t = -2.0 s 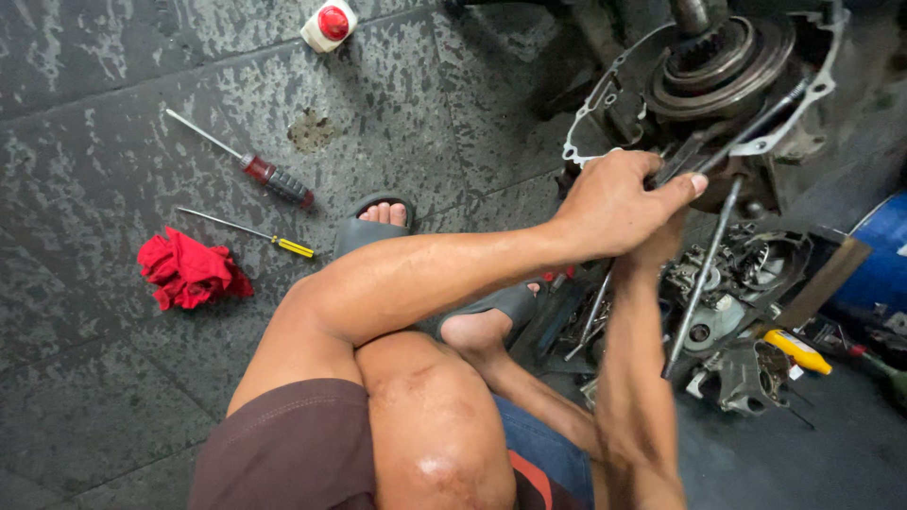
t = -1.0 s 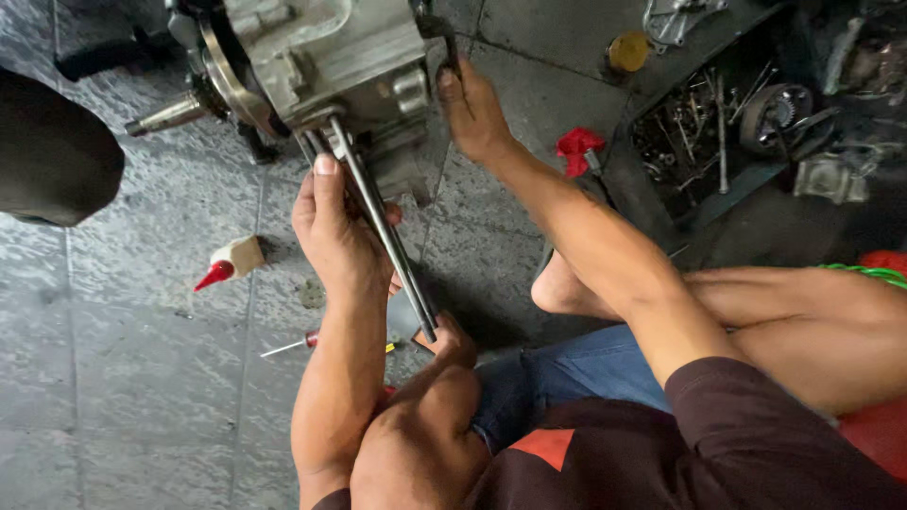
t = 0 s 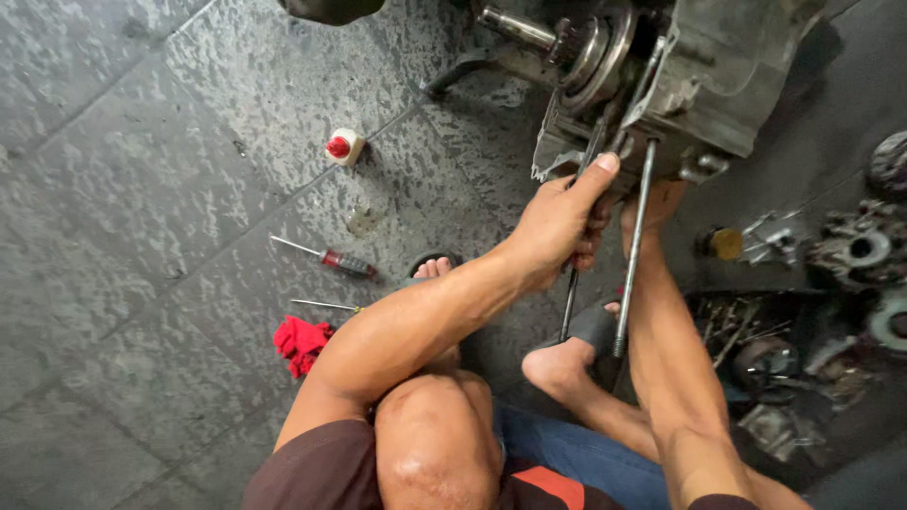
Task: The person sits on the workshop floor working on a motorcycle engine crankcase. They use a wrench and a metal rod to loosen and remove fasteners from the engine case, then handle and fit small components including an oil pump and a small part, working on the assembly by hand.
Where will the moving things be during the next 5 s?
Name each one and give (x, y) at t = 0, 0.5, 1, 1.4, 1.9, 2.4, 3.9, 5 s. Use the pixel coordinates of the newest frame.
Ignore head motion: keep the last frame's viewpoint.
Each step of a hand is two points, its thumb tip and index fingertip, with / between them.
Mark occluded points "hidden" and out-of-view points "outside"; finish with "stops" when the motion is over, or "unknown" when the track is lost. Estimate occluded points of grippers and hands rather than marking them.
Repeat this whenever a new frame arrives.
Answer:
long offset ring wrench: (651, 204) (670, 233) (637, 170) (633, 211) (628, 259) (642, 282) (676, 266) (601, 203)
metal rod: (624, 125) (631, 120) (567, 159) (574, 154) (644, 105) (590, 152) (622, 119) (584, 120)
motorcycle engine crankcase assembly: (694, 85) (697, 79) (648, 101) (658, 100) (697, 60) (676, 110) (699, 73) (671, 70)
left hand: (609, 155)/(596, 212) (606, 158)/(582, 217) (558, 160)/(560, 221) (568, 156)/(559, 226) (620, 146)/(604, 215) (585, 163)/(562, 226) (600, 147)/(573, 213) (574, 137)/(555, 203)
right hand: (667, 156)/(647, 165) (698, 182)/(668, 213) (651, 168)/(619, 166) (651, 144)/(626, 136) (660, 159)/(637, 173) (692, 196)/(668, 225) (692, 192)/(689, 212) (652, 149)/(624, 163)

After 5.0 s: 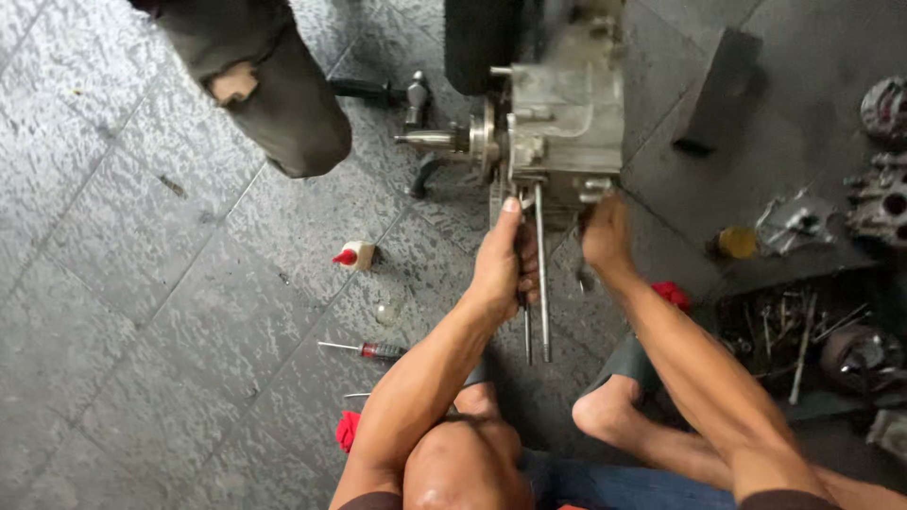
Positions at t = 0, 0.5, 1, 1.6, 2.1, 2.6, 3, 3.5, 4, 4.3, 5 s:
long offset ring wrench: (584, 241) (620, 254) (584, 229) (600, 224) (614, 225) (588, 221) (592, 237) (598, 234) (611, 237) (604, 240) (594, 263)
metal rod: (512, 184) (501, 199) (512, 167) (512, 147) (511, 155) (515, 157) (527, 144) (531, 137) (526, 152) (526, 150) (501, 193)
motorcycle engine crankcase assembly: (563, 127) (554, 133) (563, 112) (563, 88) (564, 99) (567, 98) (562, 92) (569, 94) (570, 100) (573, 99) (557, 131)
left hand: (508, 199)/(515, 255) (500, 206)/(507, 259) (512, 182)/(520, 235) (517, 164)/(524, 221) (513, 170)/(522, 229) (516, 170)/(523, 229) (526, 168)/(545, 220) (530, 162)/(540, 216) (525, 169)/(531, 228) (523, 174)/(530, 232) (500, 203)/(506, 251)
right hand: (609, 182)/(592, 200) (620, 211)/(618, 237) (600, 156)/(584, 169) (617, 150)/(595, 185) (627, 163)/(610, 198) (608, 155)/(584, 165) (620, 146)/(597, 154) (612, 151)/(583, 159) (625, 161)/(607, 190) (619, 166)/(608, 201) (606, 199)/(584, 231)

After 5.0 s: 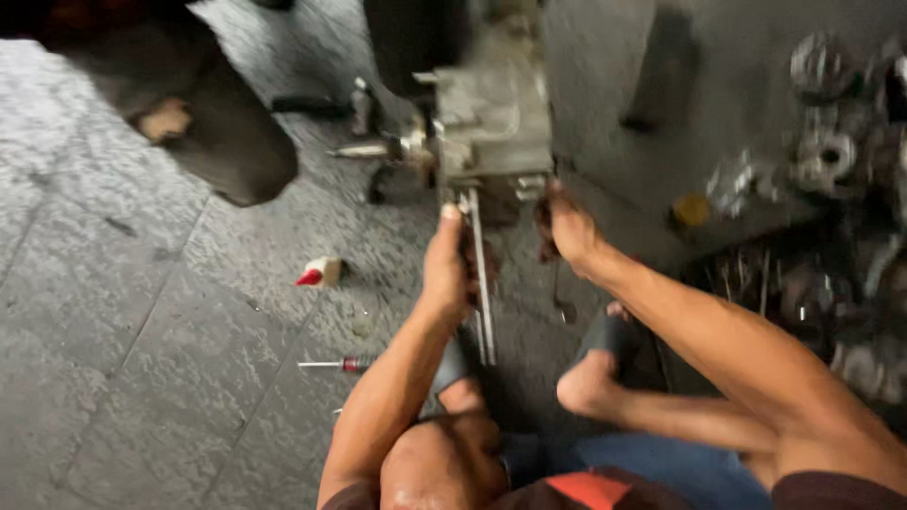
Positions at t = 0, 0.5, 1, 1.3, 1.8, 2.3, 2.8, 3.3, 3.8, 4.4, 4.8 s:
long offset ring wrench: (554, 248) (529, 198) (552, 239) (561, 275) (585, 274) (576, 269) (608, 259) (620, 251) (612, 238) (608, 234) (592, 237)
metal rod: (448, 195) (437, 202) (473, 167) (500, 147) (515, 135) (501, 147) (454, 202) (446, 200) (448, 196) (475, 166) (483, 168)
motorcycle engine crankcase assembly: (493, 127) (488, 136) (477, 124) (466, 118) (472, 111) (464, 119) (497, 151) (494, 143) (492, 136) (491, 118) (481, 115)
left hand: (449, 206)/(463, 252) (431, 213)/(453, 263) (473, 189)/(487, 244) (496, 177)/(536, 229) (506, 172)/(554, 221) (493, 180)/(537, 233) (453, 210)/(470, 258) (438, 211)/(469, 252) (445, 205)/(464, 255) (477, 188)/(491, 238) (497, 198)/(512, 238)
right hand: (556, 185)/(540, 218) (541, 172)/(532, 199) (565, 160)/(560, 174) (538, 174)/(538, 172) (550, 168)/(550, 175) (552, 163)/(545, 166) (588, 191)/(582, 224) (566, 203)/(577, 220) (559, 166)/(592, 213) (663, 228)/(676, 179) (604, 245)/(597, 234)

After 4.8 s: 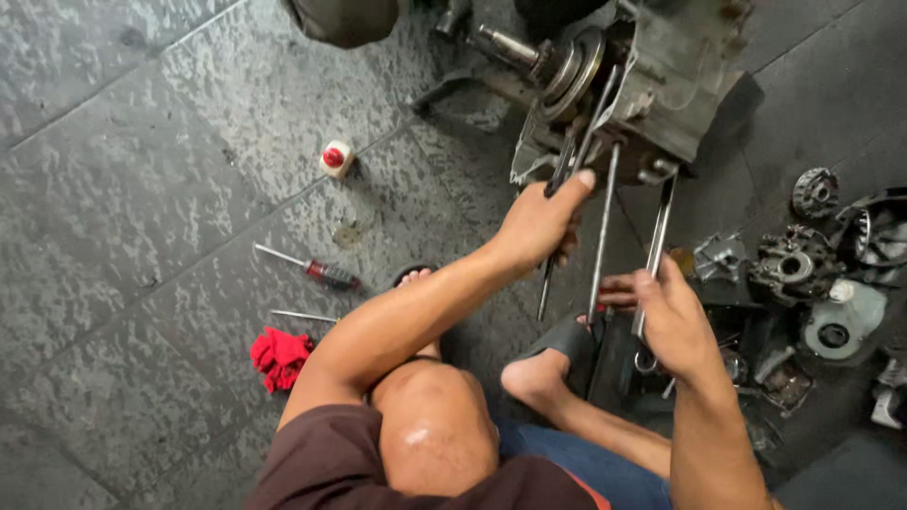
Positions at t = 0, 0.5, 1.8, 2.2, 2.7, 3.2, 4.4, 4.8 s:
long offset ring wrench: (658, 255) (654, 261) (654, 261) (654, 261) (640, 276) (642, 259) (600, 223) (592, 218)
metal rod: (588, 142) (537, 239) (549, 238) (518, 236) (521, 236) (510, 233) (512, 220) (507, 219)
motorcycle engine crankcase assembly: (663, 88) (658, 115) stops
left hand: (587, 177)/(574, 221) (548, 243)/(535, 281) (545, 187)/(532, 172) (540, 206)/(528, 178) (540, 200)/(531, 180) (532, 198)/(527, 186) (534, 181)/(524, 184) (533, 183)/(520, 178)
right hand: (649, 266)/(632, 254) (609, 279)/(571, 279) (537, 319)/(550, 289) (501, 291)/(518, 263) (669, 286)/(623, 265) (614, 276)/(620, 250) (571, 229)/(566, 234) (563, 220)/(560, 224)

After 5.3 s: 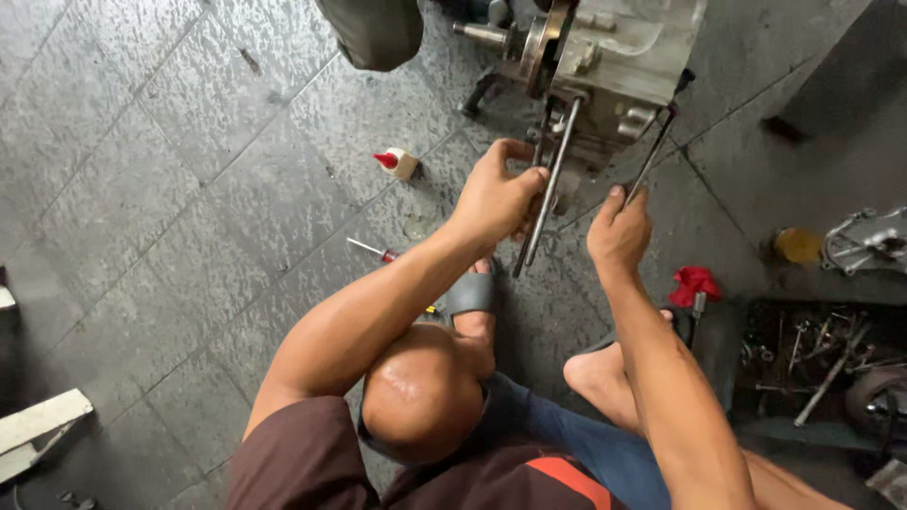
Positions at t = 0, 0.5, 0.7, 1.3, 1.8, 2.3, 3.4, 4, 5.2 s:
long offset ring wrench: (642, 177) (642, 173) (645, 174) (631, 171) (640, 163) (677, 161) (666, 212) (634, 164) (668, 217)
metal rod: (537, 177) (545, 145) (546, 138) (547, 140) (533, 153) (526, 142) (529, 134) (542, 124) (520, 148)
left hand: (545, 171)/(534, 156) (545, 148)/(538, 130) (553, 150)/(542, 125) (559, 160)/(552, 133) (544, 162)/(533, 141) (540, 152)/(527, 121) (535, 154)/(524, 128) (549, 140)/(539, 119) (531, 158)/(533, 132)
right hand: (615, 186)/(623, 185) (622, 179)/(628, 178) (627, 180)/(631, 178) (627, 150)/(625, 161) (656, 128)/(667, 115) (675, 122)/(697, 122) (644, 155)/(657, 155) (645, 115)/(662, 115) (645, 155)/(632, 177)

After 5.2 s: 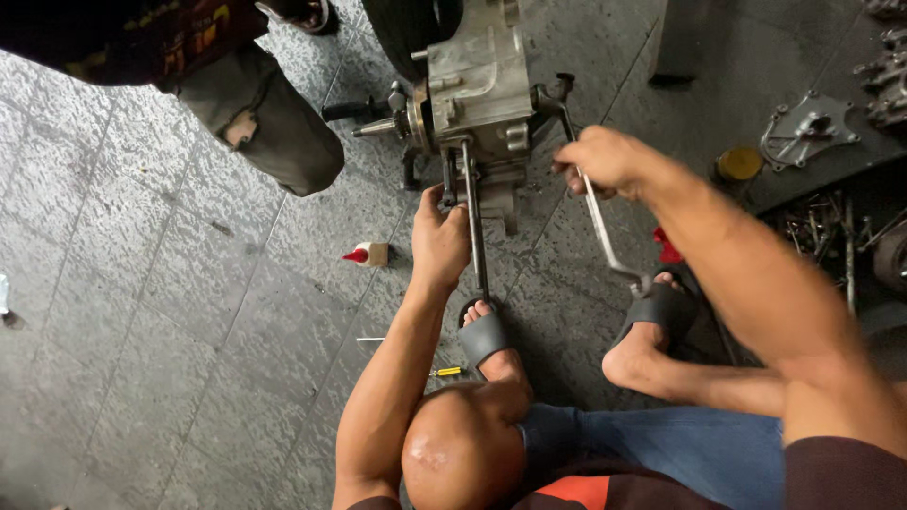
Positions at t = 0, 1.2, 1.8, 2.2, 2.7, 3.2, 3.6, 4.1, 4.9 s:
long offset ring wrench: (590, 195) (613, 212) (625, 226) stops
metal rod: (448, 198) (424, 219) (544, 244) (591, 256) stops
left hand: (463, 201)/(456, 181) (415, 273)/(420, 244) (541, 264)/(541, 241) (535, 278)/(532, 274) (531, 284)/(531, 282) (527, 289)/(525, 287) (530, 286)/(526, 284) (530, 277)/(525, 276) (532, 278)/(527, 277)
right hand: (557, 156)/(558, 177) (603, 201)/(610, 180) (575, 79)/(569, 67) (582, 58)/(552, 60) (556, 83)/(517, 80) (559, 67)/(519, 81) (553, 68)/(512, 89) (588, 83)/(580, 83) (544, 79)/(534, 70)

